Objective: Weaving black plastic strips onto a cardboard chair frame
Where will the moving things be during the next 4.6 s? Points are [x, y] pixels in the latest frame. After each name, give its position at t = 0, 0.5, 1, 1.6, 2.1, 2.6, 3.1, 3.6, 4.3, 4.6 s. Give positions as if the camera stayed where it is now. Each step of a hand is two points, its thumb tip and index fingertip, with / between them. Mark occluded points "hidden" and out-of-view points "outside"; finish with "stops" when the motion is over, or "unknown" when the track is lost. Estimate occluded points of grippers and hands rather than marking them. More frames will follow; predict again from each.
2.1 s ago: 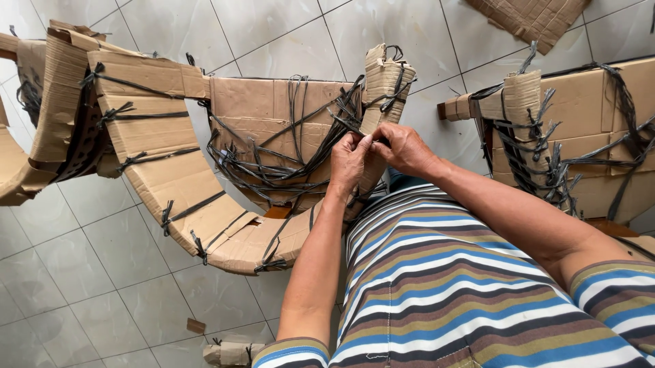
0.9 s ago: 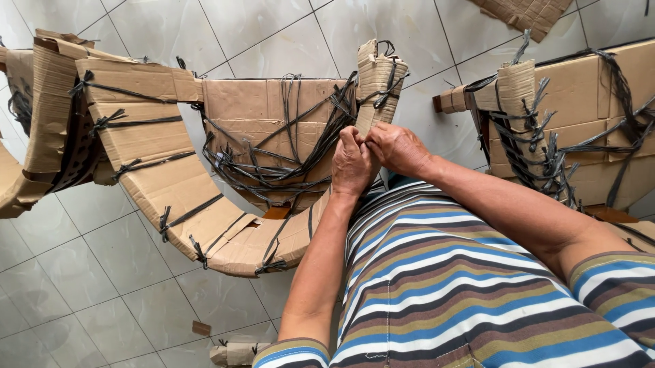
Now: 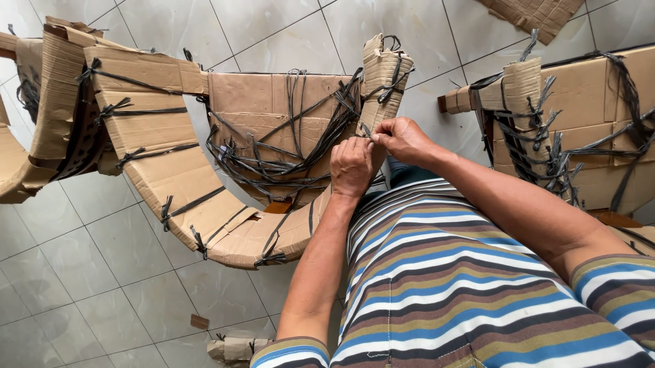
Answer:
cardboard-wrapped chair with black ties: [266, 142] [266, 142] [266, 142] [266, 142] [266, 142] [259, 142] [264, 156] [257, 161] [263, 161] [262, 165]
left hand: [373, 143]/[367, 145] [370, 144]/[367, 146] [365, 149]/[364, 149] [364, 147]/[368, 148] [368, 160]/[358, 152] [349, 194]/[340, 183] [317, 218]/[314, 218] [317, 219]/[313, 220] [232, 240]/[209, 250] [233, 242]/[214, 249]
right hand: [374, 138]/[373, 142] [373, 138]/[372, 141] [379, 134]/[382, 137] [386, 138]/[392, 143] [399, 135]/[402, 137] [374, 146]/[383, 147] [381, 143]/[388, 143] [385, 141]/[390, 146] [370, 145]/[397, 136] [377, 141]/[404, 131]

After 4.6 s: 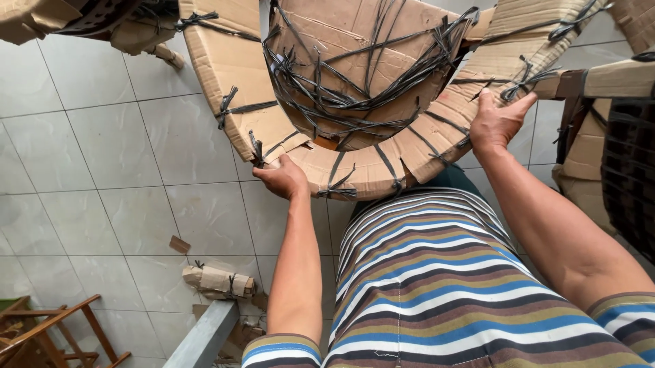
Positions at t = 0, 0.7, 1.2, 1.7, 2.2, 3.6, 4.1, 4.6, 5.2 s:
cardboard-wrapped chair with black ties: [353, 80] [355, 81] [360, 80] [355, 83] [351, 82] [360, 67] [355, 70] [355, 79] [344, 79]
black plastic strip: [510, 82] [509, 84] [514, 84] [511, 85] [484, 94] hidden hidden hidden hidden
left hand: [283, 162]/[258, 165] [284, 160]/[257, 166] [284, 160]/[261, 166] [281, 157]/[267, 166] [280, 160]/[264, 163] [260, 225]/[263, 221] [257, 236]/[260, 236] [193, 84]/[176, 75] [213, 54]/[194, 53]
right hand: [487, 91]/[527, 86] [489, 92]/[525, 87] [489, 92]/[528, 84] [490, 87]/[538, 90] [492, 91]/[538, 93] [459, 133]/[483, 129] [442, 148]/[468, 127] [432, 149]/[464, 131] [433, 136]/[467, 120]

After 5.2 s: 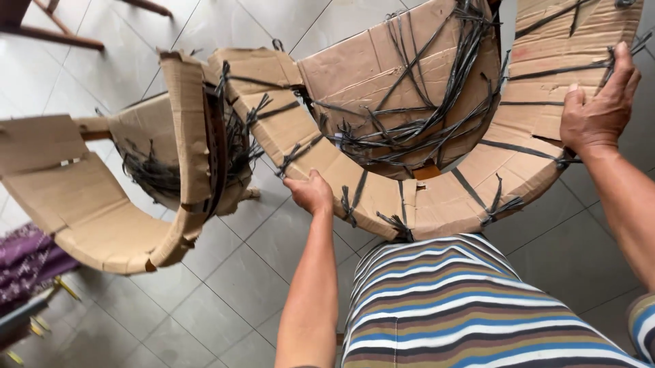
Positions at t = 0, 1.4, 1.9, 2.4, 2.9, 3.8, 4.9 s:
black plastic strip: hidden hidden [359, 136] [353, 138] [293, 204] [294, 220] [313, 166]
left hand: [311, 170]/[298, 180] [318, 168]/[301, 177] [288, 174]/[301, 170] [317, 187]/[323, 191] [277, 225]/[281, 228] [280, 230]/[286, 237] [308, 188]/[312, 188]
right hand: [578, 87]/[621, 46] [389, 123]/[394, 122] [360, 146]/[362, 148] [352, 147]/[356, 150] [397, 113]/[403, 119] [316, 204]/[309, 196] [329, 179]/[324, 173]

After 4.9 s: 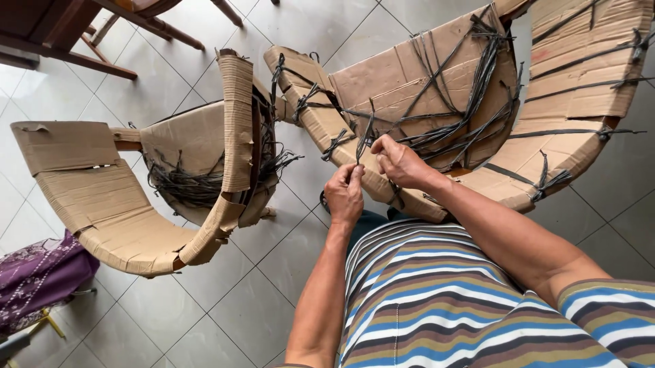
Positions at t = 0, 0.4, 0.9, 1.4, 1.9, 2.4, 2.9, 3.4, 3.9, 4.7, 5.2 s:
black plastic strip: [364, 143] [368, 158] [368, 154] [355, 168] [357, 173] [361, 163] [368, 164] [355, 167] [378, 153] [346, 148] [345, 155]
left hand: [359, 165]/[362, 165] [368, 159]/[372, 154] [368, 158]/[374, 167] [347, 159]/[354, 169] [343, 163]/[339, 159] [363, 172]/[357, 177] [354, 178]/[353, 186] [348, 165]/[354, 174] [351, 159]/[359, 167] [363, 160]/[362, 163] [353, 157]/[353, 158]
right hand: [379, 157]/[373, 152] [373, 162]/[372, 157] [369, 151]/[361, 146] [362, 169]/[361, 169] [363, 169]/[366, 171] [361, 165]/[363, 167] [392, 150]/[392, 157] [356, 158]/[365, 166] [405, 128]/[408, 138] [356, 154]/[350, 155] [357, 164]/[358, 163]

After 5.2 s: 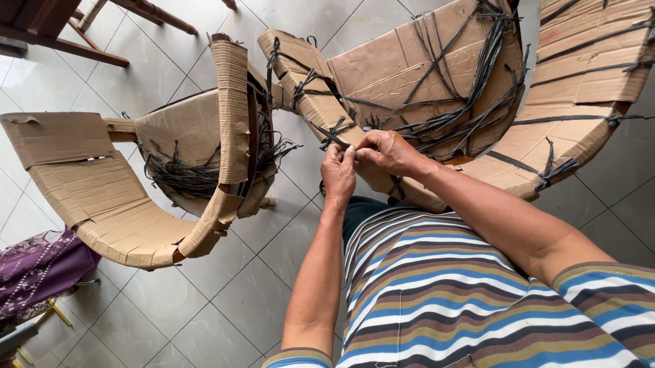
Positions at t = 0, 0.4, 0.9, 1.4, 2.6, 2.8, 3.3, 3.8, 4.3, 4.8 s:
cardboard-wrapped chair with black ties: [438, 92] [438, 92] [438, 92] [438, 92] [438, 92] [438, 92] [438, 92] [438, 92] [434, 91] [436, 75]
black plastic strip: [344, 144] [348, 139] [352, 151] [353, 151] [360, 157] [360, 155] [361, 153] [359, 157] [362, 161] [362, 169]
left hand: [352, 146]/[352, 148] [357, 158]/[338, 138] [358, 163]/[340, 137] [353, 162]/[346, 142] [358, 164]/[356, 169] [358, 169]/[356, 175] [356, 167]/[357, 169] [353, 168]/[355, 171] [342, 128]/[308, 129] [331, 125]/[301, 128]
right hand: [356, 154]/[357, 152] [358, 149]/[358, 145] [358, 153]/[355, 150] [359, 157]/[365, 159] [359, 148]/[367, 151] [359, 146]/[369, 148] [362, 143]/[370, 148] [362, 144]/[368, 149] [430, 140]/[429, 145] [426, 149]/[424, 148]

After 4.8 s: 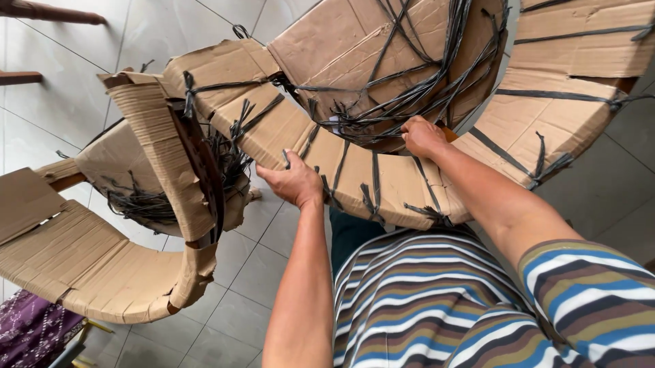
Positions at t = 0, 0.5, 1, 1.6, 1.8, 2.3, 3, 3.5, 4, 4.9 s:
cardboard-wrapped chair with black ties: [399, 77] [378, 70] [408, 80] [417, 105] stops
black plastic strip: [336, 184] [336, 180] [336, 179] [335, 187] [334, 190] [332, 200] [332, 200] [332, 200] [332, 200] hidden
long black plastic strip: hidden [389, 116] [383, 104] [364, 191] [365, 183] [321, 170] [376, 143] [385, 141] [421, 115] [330, 215]
left hand: [289, 152]/[255, 162] [289, 150]/[255, 161] [289, 150]/[259, 158] [370, 196]/[373, 168] [359, 189]/[363, 195] [213, 185]/[232, 194] [166, 211]/[184, 218] [174, 215]/[168, 205] [226, 221]/[205, 210] [299, 208]/[311, 205]
right hand: [404, 134]/[401, 130] [394, 127]/[393, 122] [411, 108]/[402, 87] [367, 199]/[361, 188] [374, 191]/[371, 180] [431, 148]/[431, 164] [593, 54]/[573, 84] [654, 47]/[608, 85] outside/[648, 87] [356, 223]/[340, 197]

